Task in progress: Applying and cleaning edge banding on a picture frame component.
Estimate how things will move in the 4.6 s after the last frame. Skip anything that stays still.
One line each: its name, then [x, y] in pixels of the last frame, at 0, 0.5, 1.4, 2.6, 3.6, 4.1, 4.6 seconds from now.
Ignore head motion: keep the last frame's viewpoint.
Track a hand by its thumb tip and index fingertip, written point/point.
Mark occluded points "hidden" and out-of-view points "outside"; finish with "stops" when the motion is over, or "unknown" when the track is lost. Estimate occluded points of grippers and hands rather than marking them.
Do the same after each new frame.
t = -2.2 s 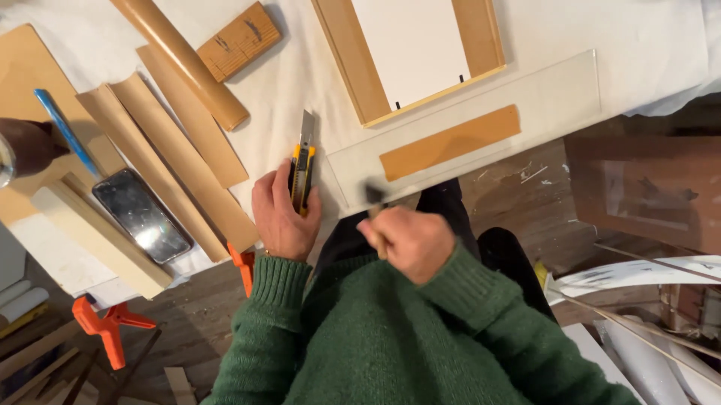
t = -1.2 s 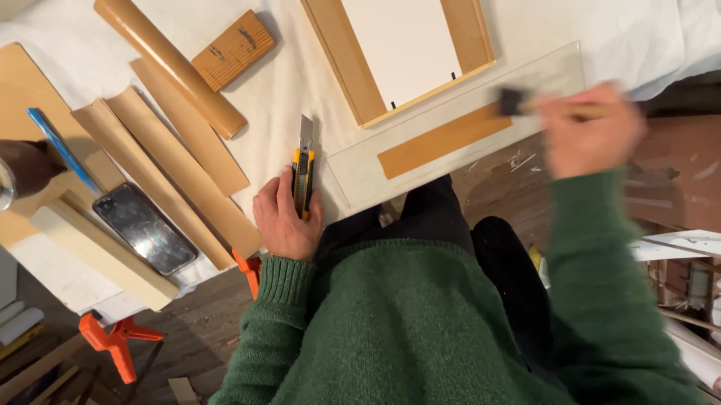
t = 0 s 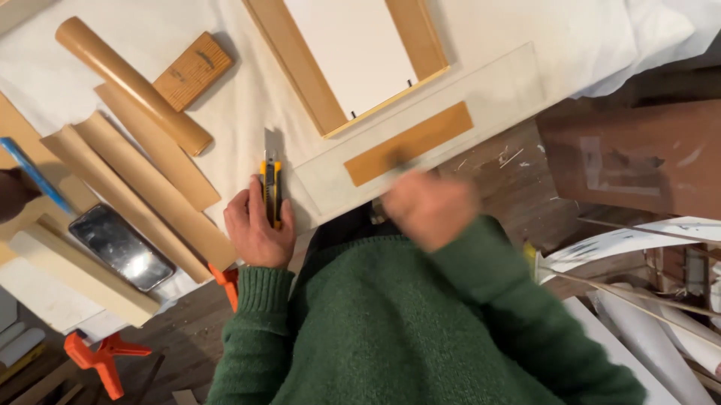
foam brush with wooden handle: [406, 180] outside outside hidden hidden hidden hidden
short brown paper tape strip: [409, 143] [409, 143] [409, 143] [408, 155] [391, 170] [392, 86] [396, 91]
left hand: [285, 202]/[252, 176] [280, 208]/[247, 182] [316, 220]/[281, 216] [299, 236]/[264, 225] [316, 204]/[298, 190] [307, 154]/[292, 149] [320, 136]/[298, 128]
right hand: [394, 194]/[403, 194] outside outside [479, 116]/[475, 112] [445, 109]/[438, 103] [466, 55]/[466, 51] [467, 58]/[469, 55]

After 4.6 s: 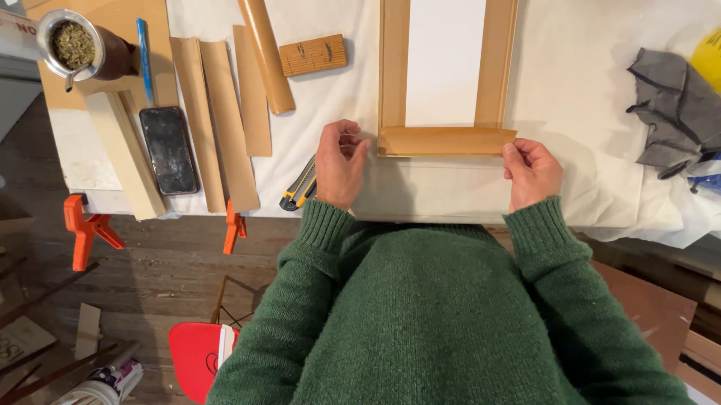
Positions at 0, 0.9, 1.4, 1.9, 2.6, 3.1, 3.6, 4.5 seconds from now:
left hand: [367, 143]/[354, 128] [382, 151]/[381, 140] [382, 148]/[383, 136] [384, 150]/[383, 136] [389, 152]/[387, 133] [389, 151]/[387, 132] [387, 152]/[387, 133] [367, 151]/[369, 141]
right hand: [508, 147]/[509, 145] [506, 149]/[509, 148] [499, 152]/[508, 147] [497, 153]/[507, 150] [494, 152]/[509, 150] [494, 153]/[508, 152] [491, 157]/[521, 148] [619, 191]/[679, 159]

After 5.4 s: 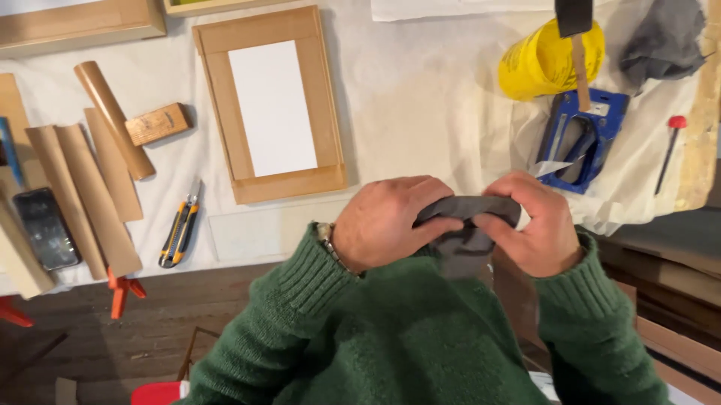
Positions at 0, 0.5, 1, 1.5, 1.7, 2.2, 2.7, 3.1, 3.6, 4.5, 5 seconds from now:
grey cloth rag: [467, 227] [417, 234] [374, 202] [363, 197] [299, 210] [388, 183] [305, 193] [284, 205] [404, 224] [432, 205] [441, 199]
left hand: [450, 224]/[444, 200] [368, 265]/[376, 243] [233, 157]/[231, 175] [230, 159]/[228, 178] [233, 159]/[231, 178] [235, 159]/[236, 177] [243, 161]/[237, 174] [245, 157]/[244, 166] [256, 183]/[253, 187] [248, 186]/[242, 193] [246, 183]/[239, 189]
right hand: [481, 224]/[484, 199] [399, 228]/[406, 204] [343, 200]/[351, 182] [312, 201]/[317, 186] [280, 210]/[287, 193] [349, 190]/[352, 173] [299, 207]/[302, 186] [263, 212]/[265, 191] [367, 227]/[372, 211] [407, 210]/[411, 197] [412, 203]/[426, 184]

